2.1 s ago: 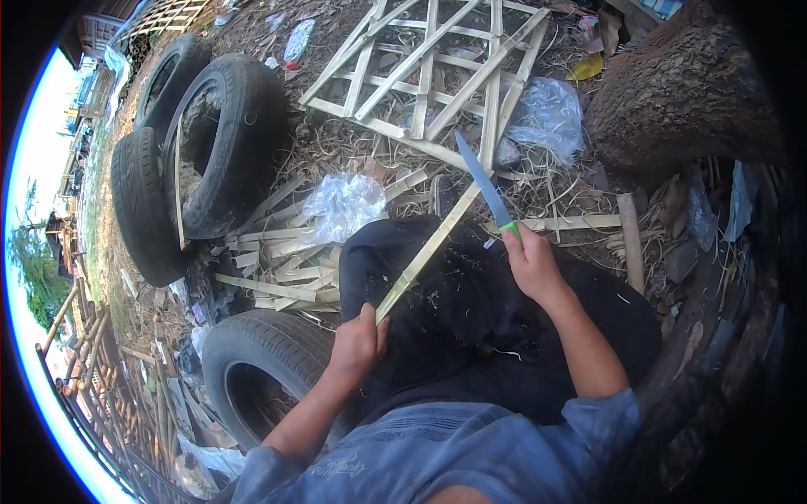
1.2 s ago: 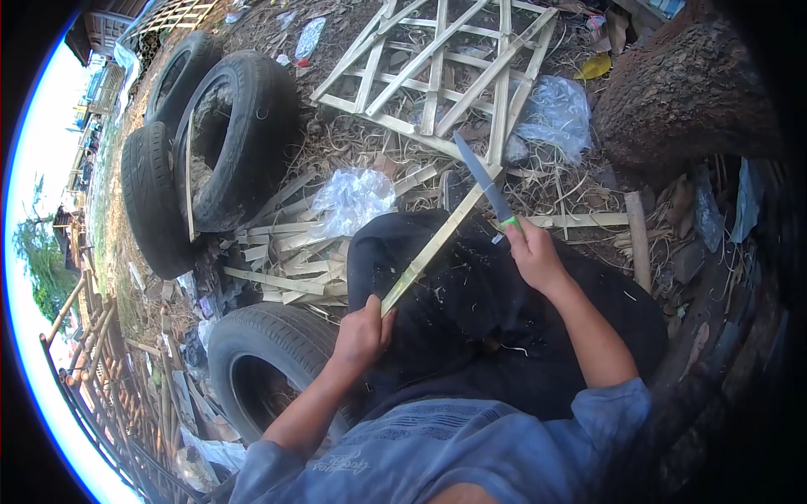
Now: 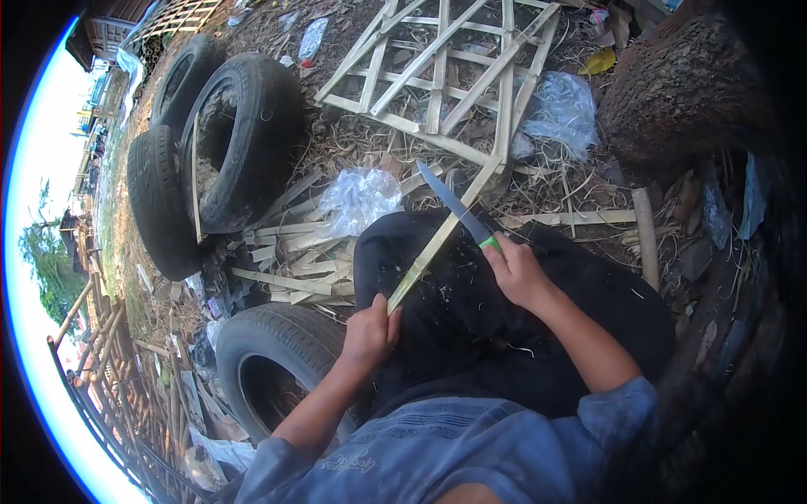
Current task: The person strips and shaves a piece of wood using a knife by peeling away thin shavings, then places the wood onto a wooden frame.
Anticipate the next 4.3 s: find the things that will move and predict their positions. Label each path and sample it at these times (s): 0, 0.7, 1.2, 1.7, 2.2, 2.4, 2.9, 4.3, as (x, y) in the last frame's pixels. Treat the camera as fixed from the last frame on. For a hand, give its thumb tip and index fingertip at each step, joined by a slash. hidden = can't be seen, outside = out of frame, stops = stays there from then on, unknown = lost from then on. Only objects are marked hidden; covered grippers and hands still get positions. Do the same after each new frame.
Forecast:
knife with green handle: (472, 223) (497, 190) (472, 223) (456, 244) (477, 213) (461, 232) (462, 230) (462, 256)
left hand: (401, 309)/(385, 310) (400, 308)/(388, 310) (398, 308)/(386, 311) (401, 310)/(387, 312) (400, 311)/(386, 314) (398, 307)/(386, 313) (398, 307)/(386, 312) (394, 310)/(382, 330)
right hand: (486, 244)/(492, 249) (503, 218)/(503, 235) (485, 242)/(489, 251) (471, 264)/(483, 268) (485, 235)/(495, 247) (476, 251)/(485, 260) (474, 255)/(483, 259) (490, 264)/(497, 256)

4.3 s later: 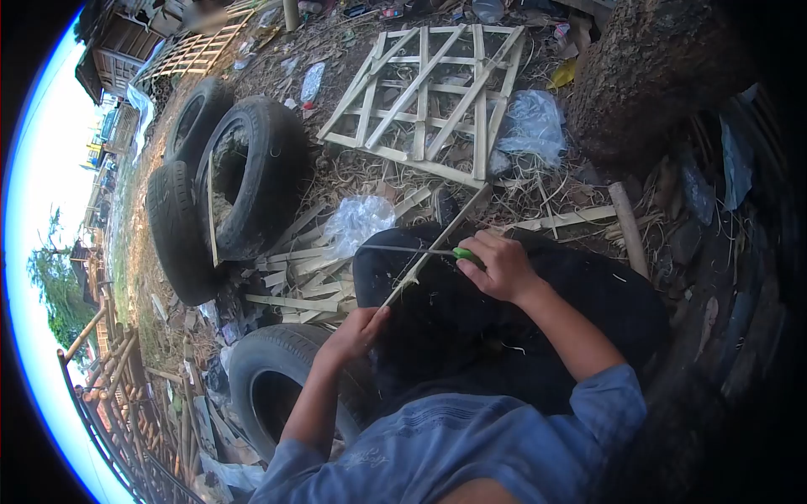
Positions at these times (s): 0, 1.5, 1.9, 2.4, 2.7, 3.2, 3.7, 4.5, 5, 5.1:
long pale bamboo strip: (429, 253) (424, 242) (427, 240) (428, 234) (428, 235) (429, 240) (429, 238) (427, 242) (431, 238) (431, 236)
knife with green handle: (439, 252) (442, 238) (491, 188) (527, 172) (517, 175) (517, 183) (506, 187) (504, 195) (526, 175) (561, 162)
right hand: (462, 256)/(470, 251) (454, 250)/(478, 249) (501, 201)/(513, 216) (533, 184)/(519, 204) (533, 183)/(518, 204) (522, 192)/(523, 215) (513, 199)/(511, 223) (507, 210)/(510, 233) (525, 192)/(517, 213) (560, 175)/(548, 194)

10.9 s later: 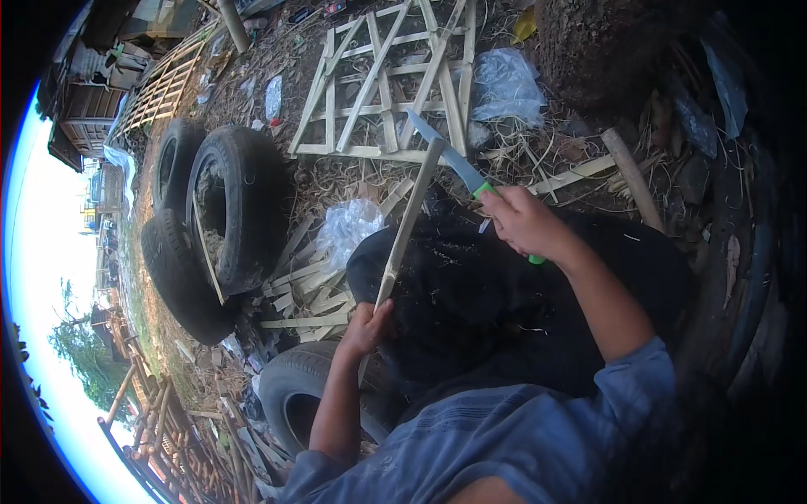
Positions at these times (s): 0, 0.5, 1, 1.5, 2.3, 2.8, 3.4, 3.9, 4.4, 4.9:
knife with green handle: (473, 179) (473, 180) (468, 187) (462, 195) (450, 212) (450, 219) (447, 228) (442, 246) (440, 256) (433, 265)
right hand: (486, 194)/(493, 210) (482, 197)/(491, 209) (476, 202)/(487, 221) (474, 208)/(488, 220) (463, 227)/(479, 236) (462, 236)/(479, 250) (457, 244)/(478, 250) (455, 264)/(472, 284) (452, 271)/(469, 289) (446, 280)/(463, 299)

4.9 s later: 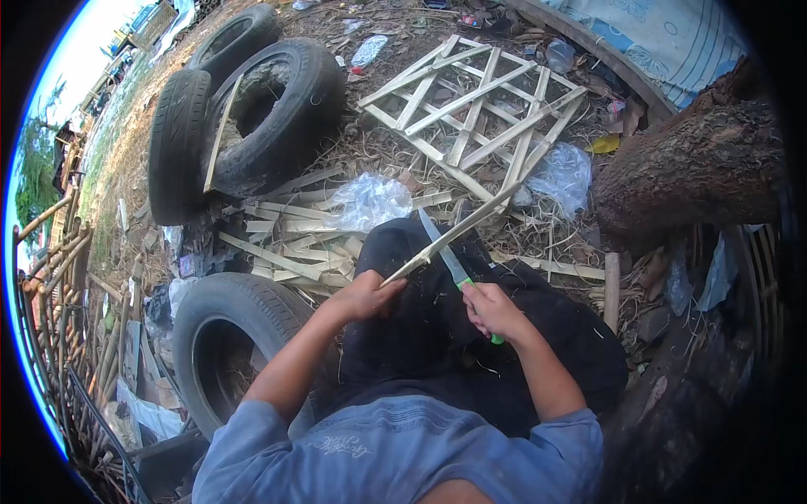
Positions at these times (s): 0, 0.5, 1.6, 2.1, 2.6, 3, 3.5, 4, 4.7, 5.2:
long pale bamboo strip: (448, 237) (472, 225) (468, 231) (469, 227) (471, 227) (502, 215) (510, 218) (504, 230) (487, 243) (488, 244)
knife with green handle: (458, 272) (486, 257) (493, 255) (483, 261) (472, 268) (491, 257) (497, 260) (492, 269) (491, 272) (480, 280)
left hand: (404, 280)/(385, 313) (426, 271)/(409, 292) (386, 283)/(368, 289) (387, 280)/(367, 289) (392, 280)/(372, 288) (420, 265)/(398, 274) (434, 264)/(417, 272) (426, 278)/(410, 268) (397, 292)/(380, 295) (401, 292)/(387, 293)
right hand: (463, 289)/(466, 312) (491, 275)/(498, 287) (493, 276)/(502, 287) (486, 275)/(490, 289) (474, 284)/(478, 301) (496, 275)/(498, 282) (499, 276)/(499, 290) (493, 282)/(496, 307) (490, 289)/(493, 304) (484, 293)/(486, 318)

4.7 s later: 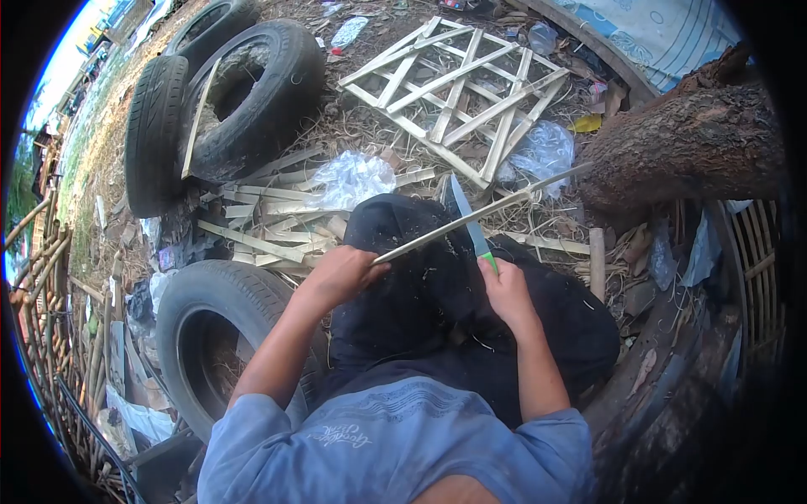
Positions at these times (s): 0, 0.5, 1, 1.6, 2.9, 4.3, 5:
long pale bamboo strip: (477, 214) (477, 216) (496, 214) (506, 212) (498, 213) (498, 228) (509, 224)
knife with green handle: (480, 244) (470, 252) (480, 254) (484, 257) (463, 268) (455, 272) (449, 274)
left hand: (387, 267)/(369, 271) (390, 267)/(376, 269) (404, 263)/(388, 263) (420, 257)/(399, 258) (419, 264)/(401, 264) (409, 256)/(404, 254) (421, 252)/(421, 244)
right hand: (481, 261)/(483, 277) (475, 265)/(477, 291) (482, 268)/(480, 291) (485, 273)/(485, 292) (467, 282)/(469, 296) (459, 285)/(459, 306) (452, 291)/(448, 311)

